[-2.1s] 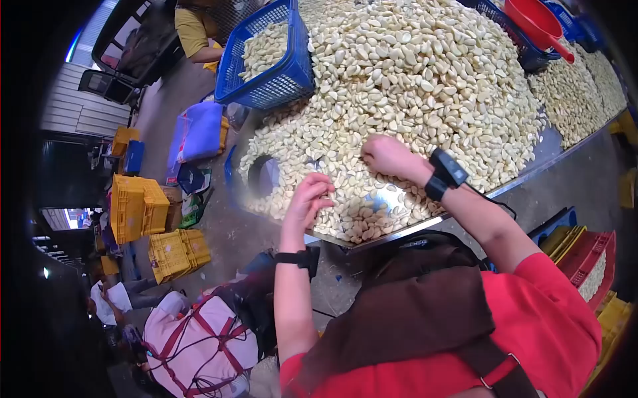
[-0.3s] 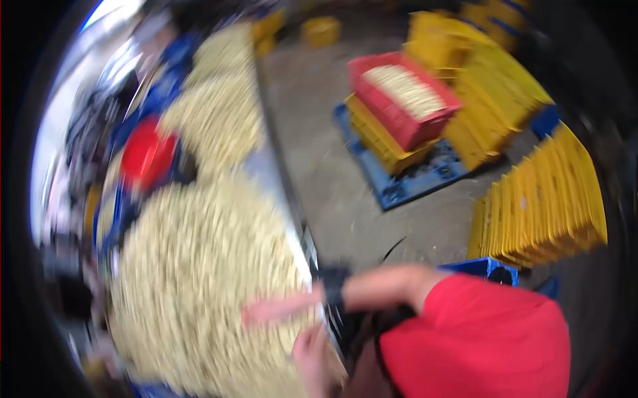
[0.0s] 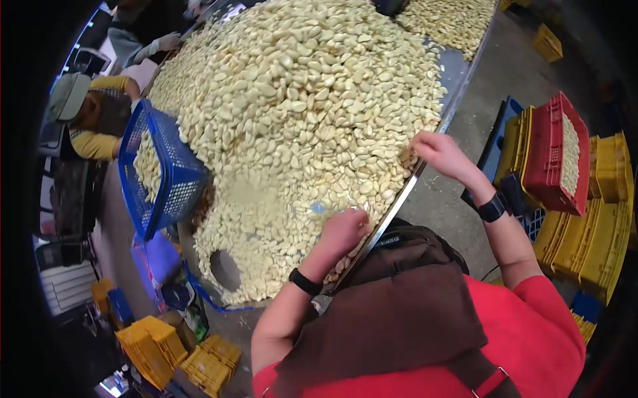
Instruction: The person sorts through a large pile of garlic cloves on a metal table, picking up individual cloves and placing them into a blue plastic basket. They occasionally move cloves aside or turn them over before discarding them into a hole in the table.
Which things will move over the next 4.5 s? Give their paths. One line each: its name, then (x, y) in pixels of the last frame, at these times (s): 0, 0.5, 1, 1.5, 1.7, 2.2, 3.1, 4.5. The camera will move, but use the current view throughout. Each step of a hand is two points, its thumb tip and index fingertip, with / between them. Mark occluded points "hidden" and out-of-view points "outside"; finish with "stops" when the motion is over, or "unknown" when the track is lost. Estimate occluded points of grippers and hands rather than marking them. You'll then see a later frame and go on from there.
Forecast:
peeled garlic clove: hidden hidden hidden hidden hidden hidden (292, 216) (271, 210)
left hand: (366, 225)/(365, 222) (321, 199)/(312, 190) (318, 199)/(312, 193) (296, 223)/(287, 218) (343, 243)/(341, 237) (249, 224)/(245, 219) (299, 217)/(291, 218) (266, 209)/(273, 212)
right hand: (422, 142)/(412, 140) (357, 236)/(357, 229) (367, 183)/(366, 174) (370, 153)/(364, 150) (355, 152)/(347, 138) (310, 244)/(305, 240) (292, 214)/(296, 211) (274, 208)/(276, 212)

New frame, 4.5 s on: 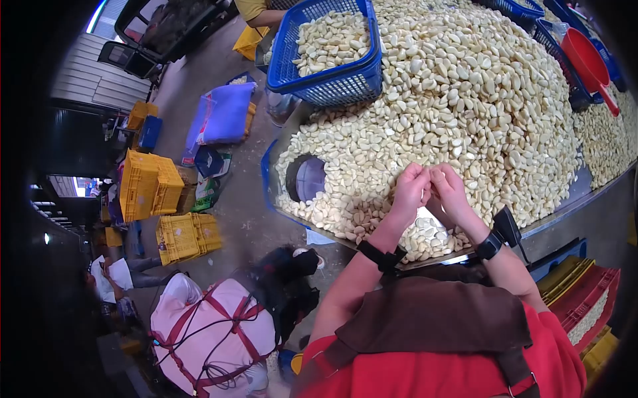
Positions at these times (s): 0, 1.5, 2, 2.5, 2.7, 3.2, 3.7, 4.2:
left hand: (426, 166)/(427, 173) (413, 166)/(403, 164) (477, 230)/(468, 219) (415, 199)/(406, 182) (383, 170)/(374, 148) (391, 209)/(390, 178) (394, 149)/(396, 135) (393, 220)/(389, 207)
right hand: (433, 172)/(427, 175) (479, 242)/(487, 226) (481, 218)/(480, 226) (536, 256)/(539, 244) (508, 213)/(509, 191) (431, 206)/(423, 184) (432, 184)/(426, 167) (468, 126)/(466, 124)

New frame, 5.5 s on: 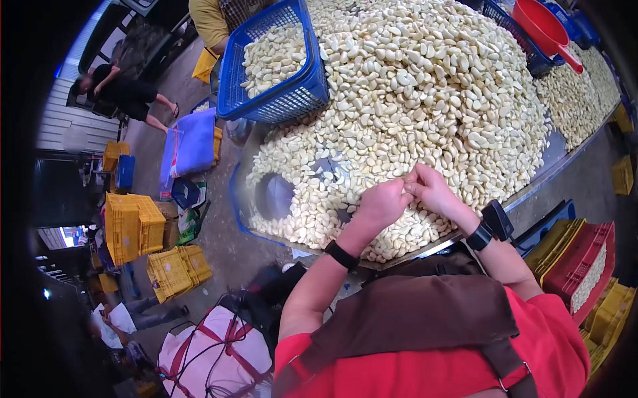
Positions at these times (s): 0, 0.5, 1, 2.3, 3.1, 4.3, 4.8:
handful of garlic cloves: hidden hidden hidden hidden hidden (332, 176) (317, 172)
left hand: (408, 197)/(398, 190) (333, 158)/(331, 160) (314, 150)/(313, 149) (395, 223)/(396, 222) (371, 200)/(369, 196) (328, 164)/(330, 166) (320, 173)/(318, 166)
right hand: (406, 184)/(409, 185) (509, 249)/(515, 249) (476, 198)/(474, 196) (446, 190)/(447, 181) (400, 168)/(393, 168) (407, 163)/(398, 148) (393, 153)/(391, 152)

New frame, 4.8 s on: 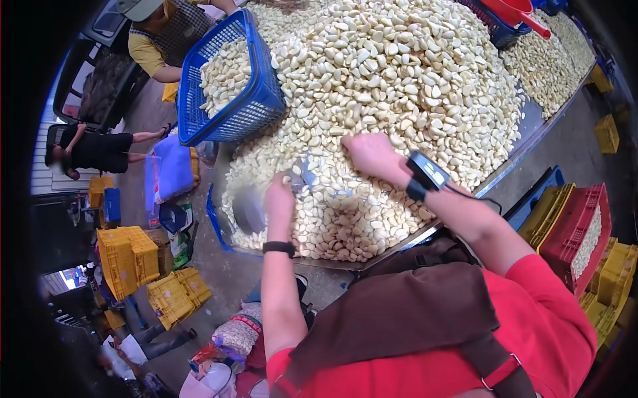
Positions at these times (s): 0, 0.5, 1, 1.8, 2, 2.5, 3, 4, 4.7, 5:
peeled garlic clove: hidden hidden hidden hidden hidden hidden hidden hidden (371, 178) (429, 185)
left hand: (288, 182)/(286, 176) (303, 168)/(300, 168) (293, 166)/(289, 162) (296, 151)/(296, 149) (283, 157)/(282, 151) (324, 161)/(314, 158) (307, 167)/(316, 162) (346, 185)/(333, 188) (370, 180)/(368, 173) (427, 187)/(429, 172)
right hand: (356, 151)/(354, 150) (353, 161)/(354, 159) (357, 160)/(359, 159) (342, 158)/(328, 150) (340, 204)/(335, 200) (362, 187)/(365, 186) (370, 182)/(372, 176) (472, 151)/(462, 153) (527, 100)/(521, 104) (433, 184)/(427, 183)

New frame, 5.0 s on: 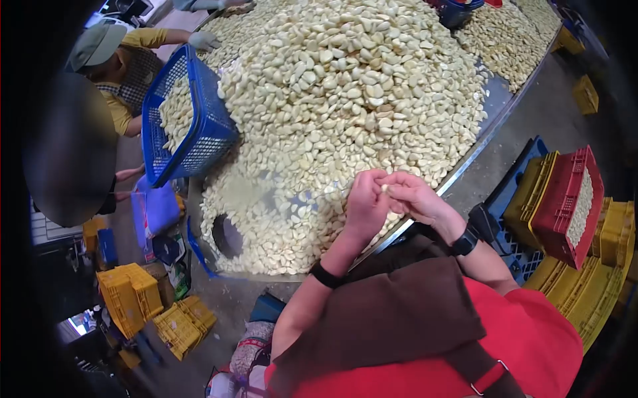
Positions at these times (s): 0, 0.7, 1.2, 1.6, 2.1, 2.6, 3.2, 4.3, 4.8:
peeled garlic clove: hidden hidden hidden hidden (375, 170) (398, 180) hidden hidden hidden
left hand: (383, 190)/(381, 175) (328, 204)/(330, 194) (310, 199)/(306, 192) (292, 220)/(296, 221) (296, 206)/(297, 205) (294, 206)/(288, 204) (274, 177)/(271, 178) (266, 195)/(257, 200) (353, 196)/(355, 189)
right hand: (388, 187)/(383, 186) (423, 175)/(426, 174) (355, 228)/(344, 209) (376, 170)/(376, 165) (383, 166)/(373, 169) (402, 169)/(389, 158) (358, 180)/(350, 173) (345, 212)/(336, 204) (358, 181)/(359, 192)

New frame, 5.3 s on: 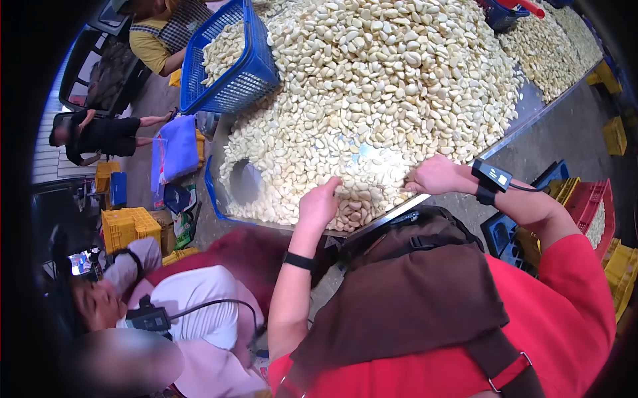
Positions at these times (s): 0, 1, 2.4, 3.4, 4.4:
peeled garlic clove: hidden hidden hidden (399, 163) (405, 148)
left hand: (339, 199)/(337, 188) (395, 174)/(399, 192) (343, 180)/(331, 173) (394, 163)/(395, 157) (392, 145)/(399, 144)
right hand: (407, 190)/(420, 184) (405, 191)/(414, 185) (383, 161)/(385, 162) (406, 155)/(408, 165) (441, 162)/(435, 160)

